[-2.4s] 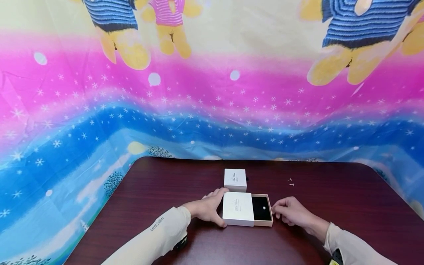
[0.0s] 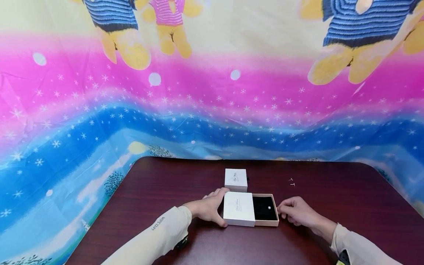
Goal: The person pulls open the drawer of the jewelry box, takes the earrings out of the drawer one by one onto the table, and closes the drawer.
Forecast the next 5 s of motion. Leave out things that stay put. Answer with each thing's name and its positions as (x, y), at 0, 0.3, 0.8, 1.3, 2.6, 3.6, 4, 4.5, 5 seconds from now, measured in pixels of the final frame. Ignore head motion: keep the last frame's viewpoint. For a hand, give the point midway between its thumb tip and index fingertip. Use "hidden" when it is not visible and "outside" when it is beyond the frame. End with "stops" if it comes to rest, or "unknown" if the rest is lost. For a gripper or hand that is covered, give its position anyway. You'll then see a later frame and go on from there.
right hand: (280, 213) (280, 213) (281, 214) (285, 213) (289, 215) (289, 216) (289, 215) (289, 208) (289, 202)

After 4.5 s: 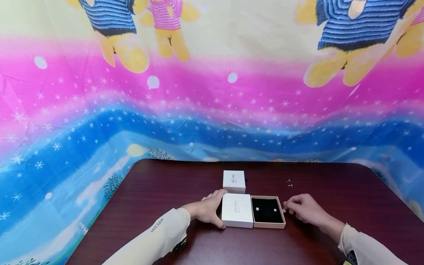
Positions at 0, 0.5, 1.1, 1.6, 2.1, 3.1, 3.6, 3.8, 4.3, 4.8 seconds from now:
right hand: (287, 209) (286, 203) (280, 200) (275, 200) (270, 201) (260, 209) (259, 212) stops

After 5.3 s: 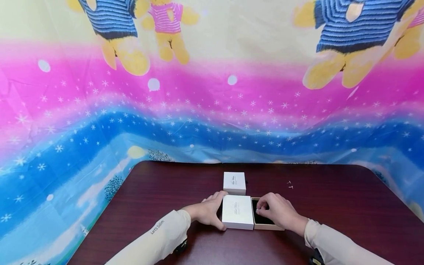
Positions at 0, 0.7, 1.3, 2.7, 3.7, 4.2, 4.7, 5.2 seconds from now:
pearl stud earring: (258, 210) (257, 207) (257, 205) (264, 197) (272, 192) (274, 191) (278, 189) (281, 189)
right hand: (260, 213) (259, 211) (260, 207) (268, 200) (275, 194) (278, 193) (281, 192) (284, 192)

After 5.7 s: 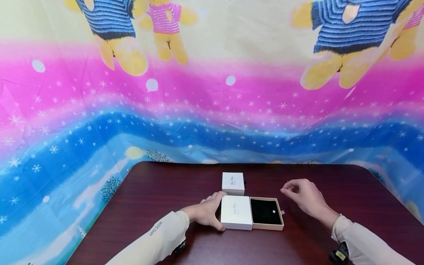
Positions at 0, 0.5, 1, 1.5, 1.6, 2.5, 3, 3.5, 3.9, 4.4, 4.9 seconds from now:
pearl stud earring: (282, 189) (284, 189) (286, 189) (288, 188) (288, 189) (291, 191) (294, 191) (296, 192) (296, 197) (295, 201) (295, 204)
right hand: (285, 192) (287, 193) (289, 192) (291, 191) (292, 191) (294, 194) (297, 194) (299, 196) (300, 200) (298, 203) (299, 205)

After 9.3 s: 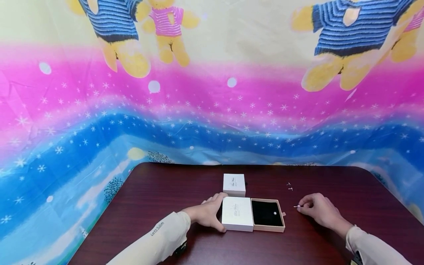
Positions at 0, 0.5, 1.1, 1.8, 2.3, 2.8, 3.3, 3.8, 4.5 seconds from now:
right hand: (302, 209) (301, 206) (300, 205) (295, 203) (293, 203) (290, 204) (287, 206) (284, 207) (280, 210)

